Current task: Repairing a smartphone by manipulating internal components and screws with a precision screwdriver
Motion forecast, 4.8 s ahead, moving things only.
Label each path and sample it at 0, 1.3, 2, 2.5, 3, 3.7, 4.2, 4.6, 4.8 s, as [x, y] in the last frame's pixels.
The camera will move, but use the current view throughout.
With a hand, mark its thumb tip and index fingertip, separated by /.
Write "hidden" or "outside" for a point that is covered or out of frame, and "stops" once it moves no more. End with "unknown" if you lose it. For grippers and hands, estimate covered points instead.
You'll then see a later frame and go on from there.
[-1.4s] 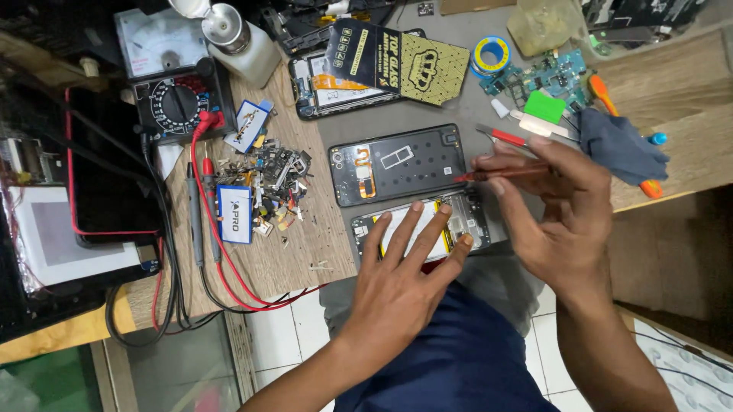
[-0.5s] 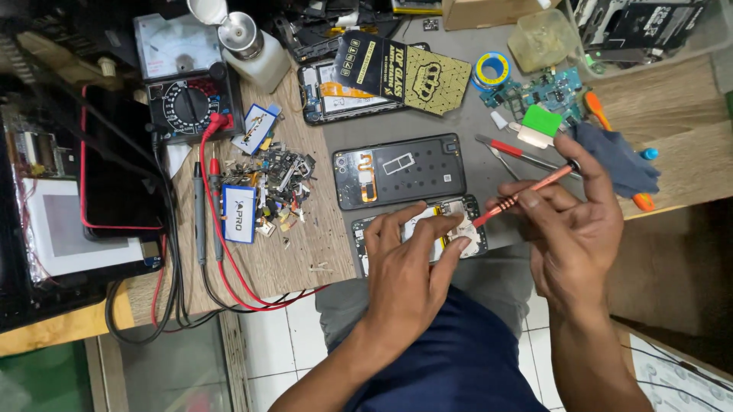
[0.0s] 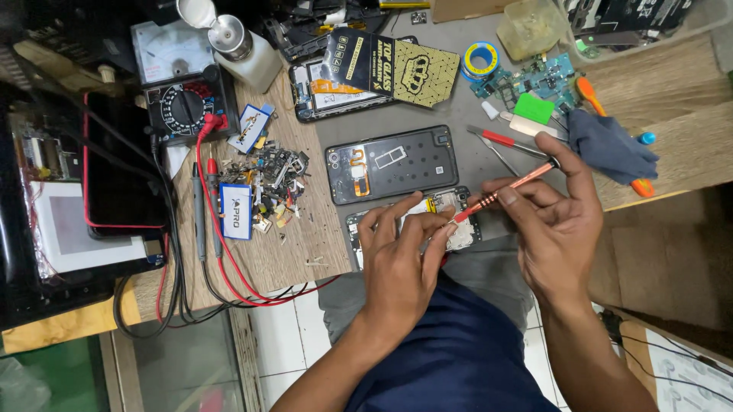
red precision screwdriver: [504, 192] [509, 203] [541, 188] [488, 183] [467, 183] [444, 198] [446, 188] [437, 188] [443, 188]
left hand: [449, 226]/[442, 226] [449, 230]/[441, 229] [468, 264]/[453, 234] [443, 266]/[453, 239] [459, 271]/[446, 228] [438, 261]/[440, 226] [433, 268]/[438, 226] stops
right hand: [505, 191]/[540, 141] [503, 202]/[548, 152] [531, 188]/[599, 141] [475, 188]/[517, 144] [459, 187]/[487, 144] [446, 205]/[441, 178] [458, 185]/[461, 143] [457, 185]/[453, 147] [441, 181]/[455, 162]

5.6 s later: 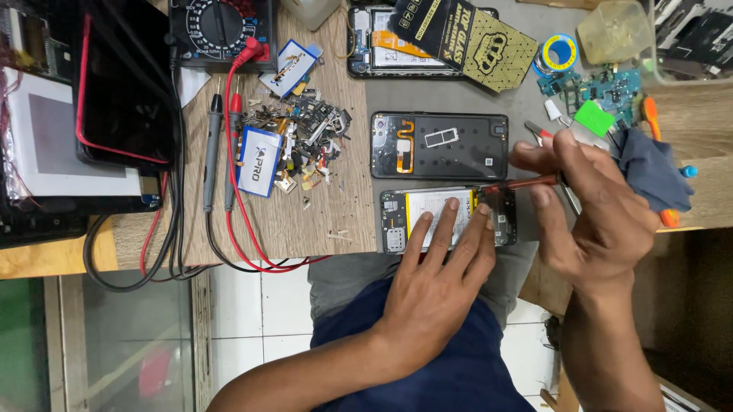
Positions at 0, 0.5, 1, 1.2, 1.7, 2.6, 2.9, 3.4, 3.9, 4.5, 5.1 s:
red precision screwdriver: [523, 183] [524, 186] [541, 188] [541, 186] [551, 189] [538, 185] [539, 152] [520, 144] [566, 164] [544, 173] [592, 197]
left hand: [475, 265]/[492, 228] [473, 267]/[491, 227] [485, 283]/[497, 232] [489, 282]/[496, 234] [491, 278]/[500, 230] [494, 278]/[497, 226] [503, 279]/[496, 228] unknown
right hand: [540, 182]/[561, 137] [517, 177]/[545, 154] [515, 183]/[557, 157] [538, 185]/[563, 147] [511, 185]/[546, 155] [509, 182]/[545, 157] [533, 153]/[579, 121] [513, 143]/[557, 107] [594, 146]/[596, 108] [572, 153]/[570, 121] [599, 188]/[675, 143]

